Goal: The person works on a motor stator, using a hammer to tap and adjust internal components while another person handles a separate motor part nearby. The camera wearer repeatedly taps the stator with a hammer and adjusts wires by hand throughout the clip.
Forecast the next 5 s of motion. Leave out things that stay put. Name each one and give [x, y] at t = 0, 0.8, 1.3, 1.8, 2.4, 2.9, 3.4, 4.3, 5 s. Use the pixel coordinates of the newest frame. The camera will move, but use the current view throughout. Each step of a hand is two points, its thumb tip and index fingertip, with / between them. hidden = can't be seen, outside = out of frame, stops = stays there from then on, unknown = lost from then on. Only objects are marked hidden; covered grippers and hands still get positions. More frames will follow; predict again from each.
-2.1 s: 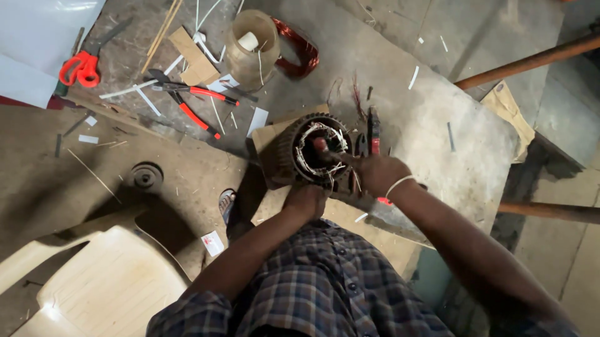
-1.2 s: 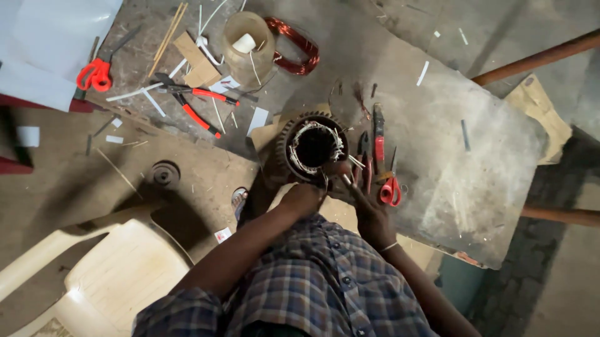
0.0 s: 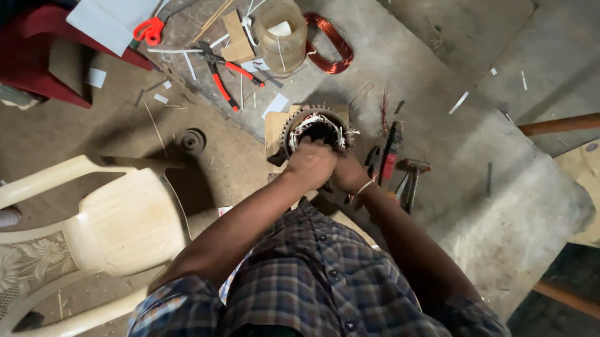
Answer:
white lacing string: [329, 185] [313, 189] [320, 194] [320, 185] [320, 178] [324, 166] [320, 171] [329, 165] [333, 171]
left hand: [324, 165]/[324, 165] [313, 179]/[308, 174] [315, 176]/[304, 168] [308, 172]/[314, 166] [309, 174]/[311, 170] [317, 178]/[312, 169] [318, 176]/[314, 170] [322, 170]/[314, 168] [323, 167]/[314, 167]
right hand: [327, 170]/[320, 162] [328, 213]/[319, 202] [324, 160]/[326, 156] [324, 172]/[324, 166] [321, 171]/[322, 171] [313, 143]/[325, 129] [323, 167]/[339, 173] [333, 153]/[335, 149] [331, 155]/[330, 152]

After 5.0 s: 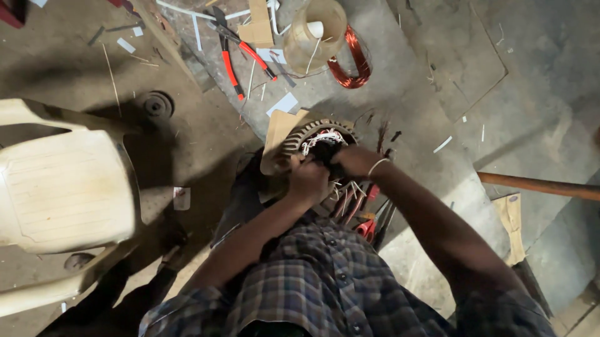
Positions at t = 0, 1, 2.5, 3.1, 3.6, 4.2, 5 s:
small hammer with reddish head and dark grip: [387, 215] [387, 215] [367, 249] [355, 228] [376, 194] [378, 188] [380, 204]
motor stator in round finned housing: [317, 153] [320, 156] [330, 164] [324, 165] [323, 167] [324, 169] [322, 164]
white lacing string: [336, 185] [340, 205] [360, 193] stops
left hand: [331, 181]/[322, 179] [326, 185]/[320, 182] [332, 175]/[336, 174] [329, 174]/[326, 175] [351, 222]/[352, 214] [355, 224]/[355, 219] [351, 226]/[348, 216]
right hand: [339, 171]/[336, 167] [339, 188]/[339, 186] [372, 241]/[368, 236] [359, 227]/[353, 227] [376, 199]/[365, 171] [379, 189]/[354, 169] [383, 204]/[365, 179]

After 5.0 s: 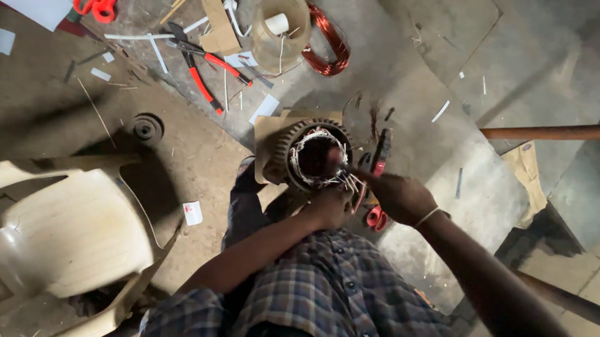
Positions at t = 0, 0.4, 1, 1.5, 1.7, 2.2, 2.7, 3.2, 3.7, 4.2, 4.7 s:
small hammer with reddish head and dark grip: [377, 185] [375, 198] [404, 205] stops
motor stator in round finned housing: [311, 155] [314, 151] [317, 154] [335, 148] [336, 143] [330, 156] [325, 150] [327, 149] [327, 147] [322, 146] [319, 143]
white lacing string: [344, 182] [344, 182] [344, 182] [344, 182] [344, 182] [355, 166] [358, 167] [355, 164] [331, 190] [326, 191] [319, 181]
left hand: [352, 212]/[349, 202] [339, 200]/[336, 193] [313, 169]/[312, 165] [334, 155]/[337, 150] [346, 169]/[343, 163] [346, 167]/[352, 163] [315, 172]/[315, 166] [320, 178]/[318, 175] [314, 171]/[317, 170] [317, 170]/[314, 168] [314, 168]/[309, 171]
right hand: [376, 187]/[353, 164] [377, 209]/[382, 186] [377, 164]/[384, 147] [360, 160]/[367, 151] [363, 171]/[365, 163] [337, 175]/[337, 170] [341, 167]/[338, 167] [338, 166]/[337, 163] [332, 196]/[328, 187] [328, 192]/[327, 185] [318, 166]/[323, 160]

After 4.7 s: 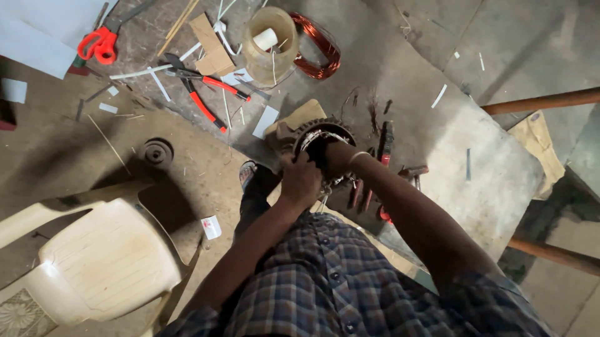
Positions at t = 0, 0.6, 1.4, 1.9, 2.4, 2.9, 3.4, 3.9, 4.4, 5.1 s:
white lacing string: [326, 189] [328, 181] [340, 171] [332, 183] [333, 179] [337, 197] [337, 197] [337, 197] [341, 194] [336, 195]
right hand: [326, 173]/[329, 165] [330, 169]/[333, 166] [345, 147]/[354, 149] [323, 165]/[322, 155] [328, 153]/[328, 148] [332, 151]/[328, 147] [335, 150]/[332, 146] [336, 149]/[334, 143] [347, 211]/[348, 212] [351, 212]/[344, 209]

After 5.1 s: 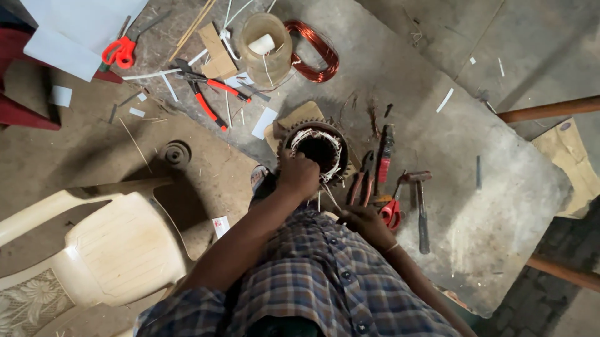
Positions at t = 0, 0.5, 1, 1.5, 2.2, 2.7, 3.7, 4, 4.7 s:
white lacing string: [330, 196] [329, 190] [329, 192] [330, 194] [349, 163] [333, 176] hidden hidden [327, 194]
left hand: [311, 176]/[308, 179] [320, 181]/[312, 180] [320, 185]/[314, 180] [320, 186]/[312, 182] [316, 184]/[311, 184] [317, 176]/[317, 178] [321, 184]/[319, 186] [322, 182]/[315, 181] [314, 179]/[312, 176]
right hand: [346, 214]/[339, 211] [325, 177]/[332, 169] [331, 183]/[337, 177] [334, 180]/[334, 174] [367, 147]/[370, 145] [324, 162]/[325, 152] [321, 158]/[318, 152] [317, 154]/[321, 149] [345, 217]/[342, 211]

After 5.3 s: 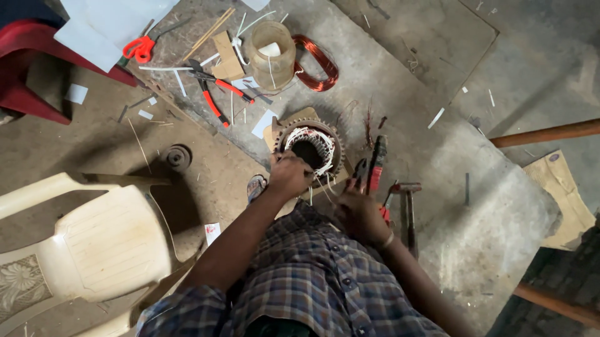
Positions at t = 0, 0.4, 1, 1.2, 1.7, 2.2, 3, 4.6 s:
white lacing string: [326, 189] [331, 197] [327, 187] [329, 179] [336, 179] [327, 167] [334, 164] [338, 120]
left hand: [313, 178]/[310, 174] [315, 179]/[312, 173] [316, 177]/[308, 175] [317, 179]/[311, 176] [318, 177]/[311, 154] [306, 170]/[302, 150] [313, 177]/[304, 151] [312, 179]/[310, 162]
right hand: [341, 208]/[339, 202] [346, 225]/[341, 217] [371, 204]/[371, 202] [341, 175]/[343, 170] [327, 174]/[331, 168] [329, 158]/[330, 153] [341, 152]/[339, 148] [360, 75]/[357, 67]

